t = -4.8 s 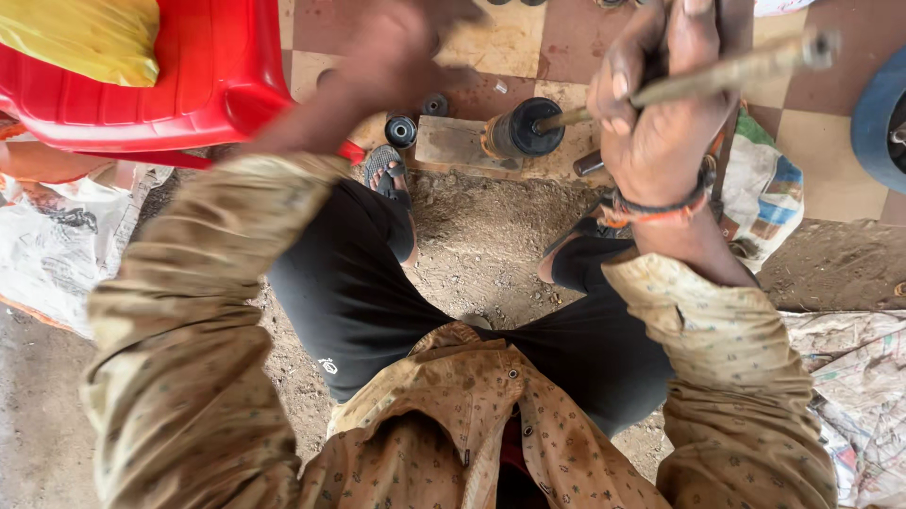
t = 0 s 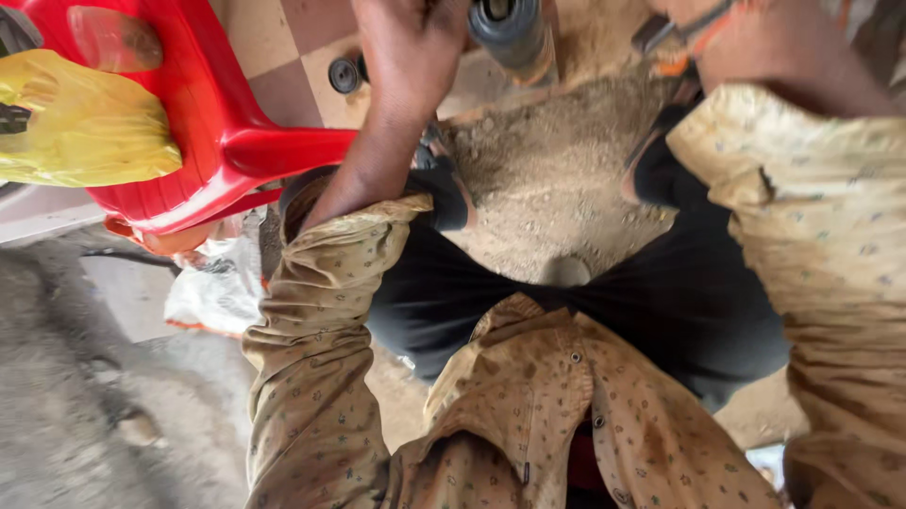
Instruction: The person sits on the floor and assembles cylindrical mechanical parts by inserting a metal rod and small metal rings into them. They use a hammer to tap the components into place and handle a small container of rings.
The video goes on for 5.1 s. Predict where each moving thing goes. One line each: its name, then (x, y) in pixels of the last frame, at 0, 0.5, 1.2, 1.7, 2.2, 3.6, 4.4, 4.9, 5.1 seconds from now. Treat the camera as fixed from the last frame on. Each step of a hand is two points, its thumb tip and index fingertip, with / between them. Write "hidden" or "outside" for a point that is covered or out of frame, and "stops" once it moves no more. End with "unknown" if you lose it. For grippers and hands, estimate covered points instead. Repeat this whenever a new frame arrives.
left hand: outside/(450, 1) outside outside outside outside outside outside outside outside

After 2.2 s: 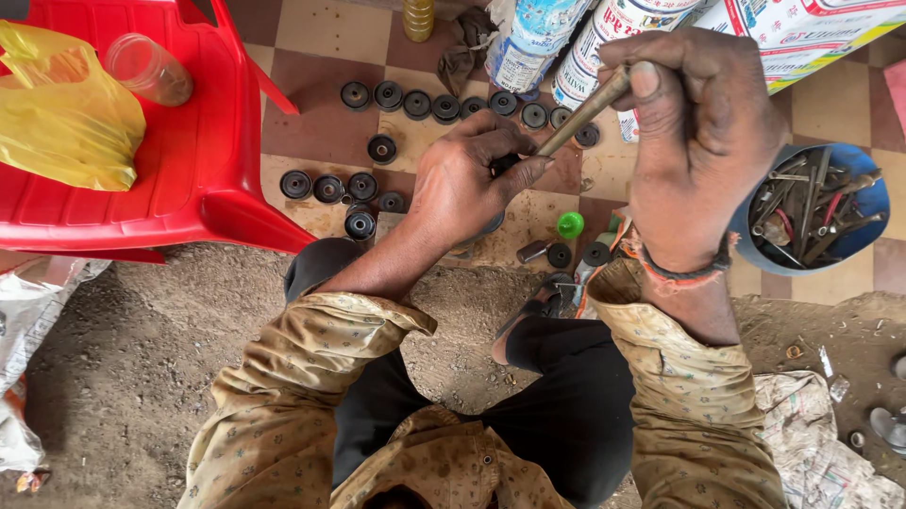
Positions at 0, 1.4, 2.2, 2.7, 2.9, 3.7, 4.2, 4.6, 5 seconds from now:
long metal rod: (583, 113) (577, 128) (574, 134) (581, 132) (583, 137) (551, 162) (532, 165) (515, 200) (517, 172)
black rubber disc: (505, 163) (502, 170) (500, 173) (502, 173) (503, 175) (432, 99) (582, 95) (591, 124) (580, 128)
left hand: (541, 169)/(527, 151) (537, 175)/(524, 154) (538, 180)/(525, 157) (540, 179)/(526, 158) (539, 182)/(527, 161) (437, 84)/(450, 81) (591, 144)/(578, 40) (598, 199)/(605, 103) (603, 178)/(590, 100)
right hand: (652, 70)/(655, 68) (622, 110)/(625, 87) (637, 125)/(620, 81) (598, 136)/(632, 72) (600, 145)/(624, 70) (548, 168)/(550, 149) (518, 171)/(534, 151) (520, 182)/(532, 153) (518, 187)/(532, 150)

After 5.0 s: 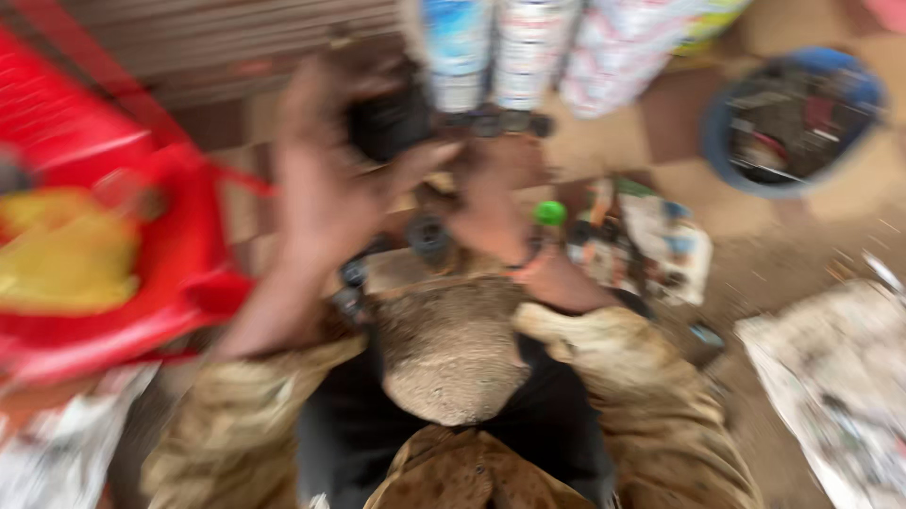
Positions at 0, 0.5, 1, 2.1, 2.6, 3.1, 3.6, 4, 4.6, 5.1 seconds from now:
long metal rod: (399, 176) (382, 136) (366, 133) (410, 191) (380, 210) (317, 236) (308, 289) (321, 272) (335, 272) (351, 213)
black rubber disc: (388, 119) (400, 153) (406, 166) (419, 200) (433, 248) stops
thin dark-handled tool: hidden hidden hidden hidden (567, 276) (567, 276) hidden hidden hidden (542, 246)
left hand: (442, 155)/(384, 92) (422, 171)/(407, 128) (399, 137)/(396, 114) (430, 214)/(418, 198) (428, 253)/(422, 241) (426, 252)/(422, 244) (425, 251)/(420, 243) (425, 251)/(418, 243) stops
right hand: (417, 189)/(417, 152) (412, 193)/(408, 155) (402, 214)/(407, 164) (481, 188)/(487, 178) unknown

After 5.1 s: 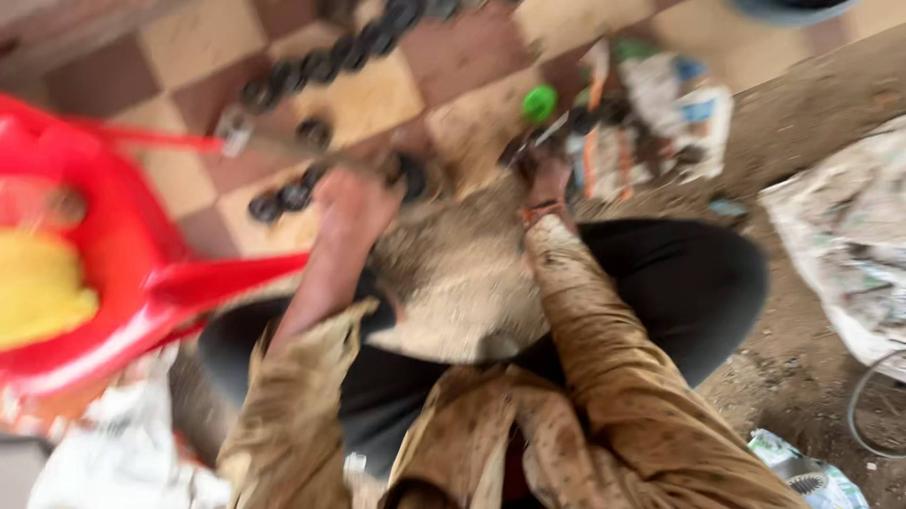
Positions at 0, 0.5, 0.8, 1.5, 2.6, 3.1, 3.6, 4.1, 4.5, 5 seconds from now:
long metal rod: (304, 151) (323, 105) (318, 108) (307, 117) (336, 129) (335, 129) (334, 129) (336, 130) (324, 127) (256, 219)
thin dark-handled tool: (535, 139) (446, 193) (440, 194) (434, 197) (437, 202) (431, 202) (437, 200) (432, 202) (467, 172) hidden
right hand: (536, 133)/(533, 128) (445, 201)/(442, 196) (442, 204)/(439, 200) (436, 207)/(435, 206) (434, 213)/(436, 212) (429, 215)/(431, 213) (434, 212)/(435, 209) (431, 214)/(432, 213) (460, 183)/(461, 186) (571, 152)/(570, 159)

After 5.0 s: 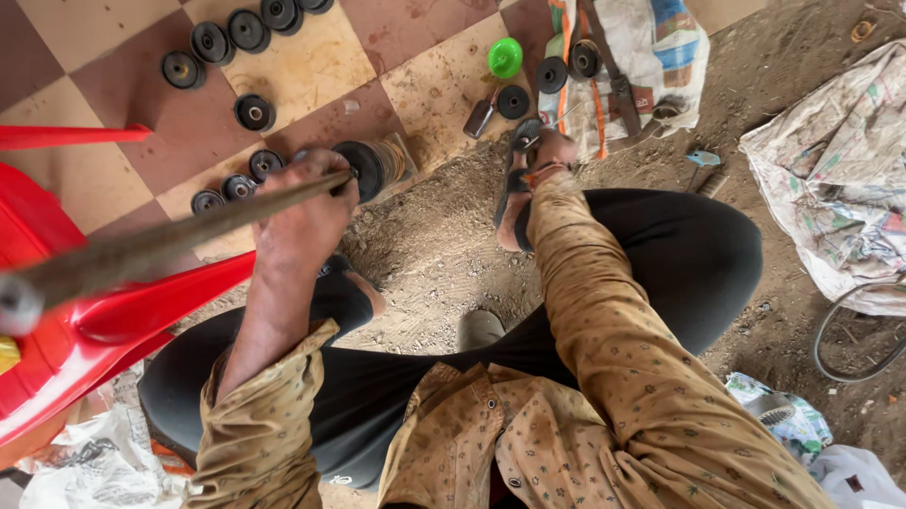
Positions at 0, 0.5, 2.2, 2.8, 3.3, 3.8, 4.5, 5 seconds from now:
long metal rod: (177, 238) (257, 284) (340, 112) (402, 83) (419, 81) (437, 95) (384, 115) (403, 150)
round metal seal ring: (585, 59) (585, 59) (532, 45) (533, 88) (575, 80) (568, 75) (559, 68) (559, 68)
cylindrical metal cap: (255, 112) (255, 112) (255, 112) (255, 112) (255, 112) (255, 112) (245, 101) (227, 97)
left hand: (350, 173)/(340, 162) (348, 186)/(335, 174) (342, 173)/(316, 158) (377, 141)/(322, 109) (352, 144)/(335, 109) (371, 163)/(327, 109) (241, 104)/(189, 80) unknown
right hand: (539, 113)/(538, 121) (569, 90)/(592, 75) (546, 45)/(529, 31) (498, 67)/(492, 65) (525, 64)/(529, 62) (336, 177)/(314, 110) (378, 128)/(371, 104) (339, 162)/(334, 151)

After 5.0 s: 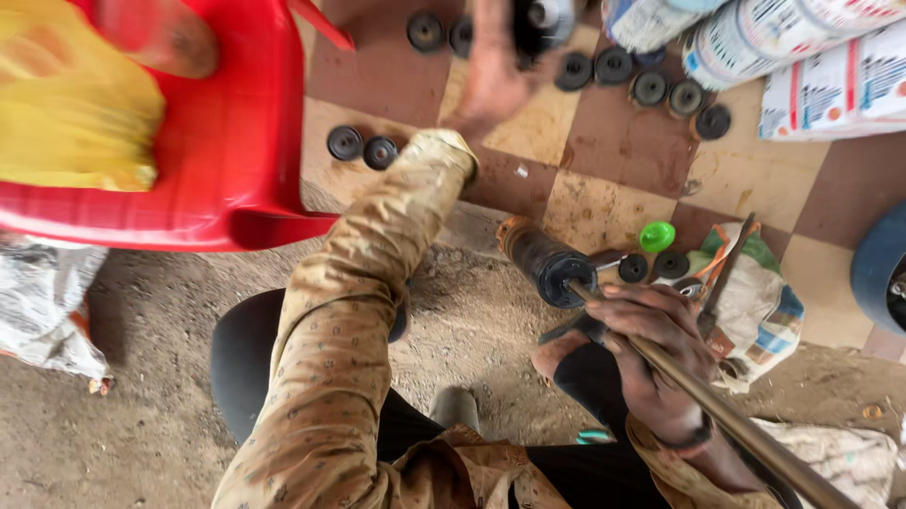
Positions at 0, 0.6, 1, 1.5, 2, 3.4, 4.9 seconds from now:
long metal rod: (694, 389) (686, 297) (675, 313) (668, 323) (679, 325) (674, 258) (773, 362)
cylindrical metal cap: (493, 148) (772, 402) (734, 343) (702, 221) (660, 176) (797, 297) (672, 298)
right hand: (606, 324)/(618, 322) (589, 308)/(600, 290) (590, 320)/(602, 296) (588, 324)/(591, 304) (588, 326)/(588, 304) (592, 304)/(604, 282) (586, 314)/(621, 297)

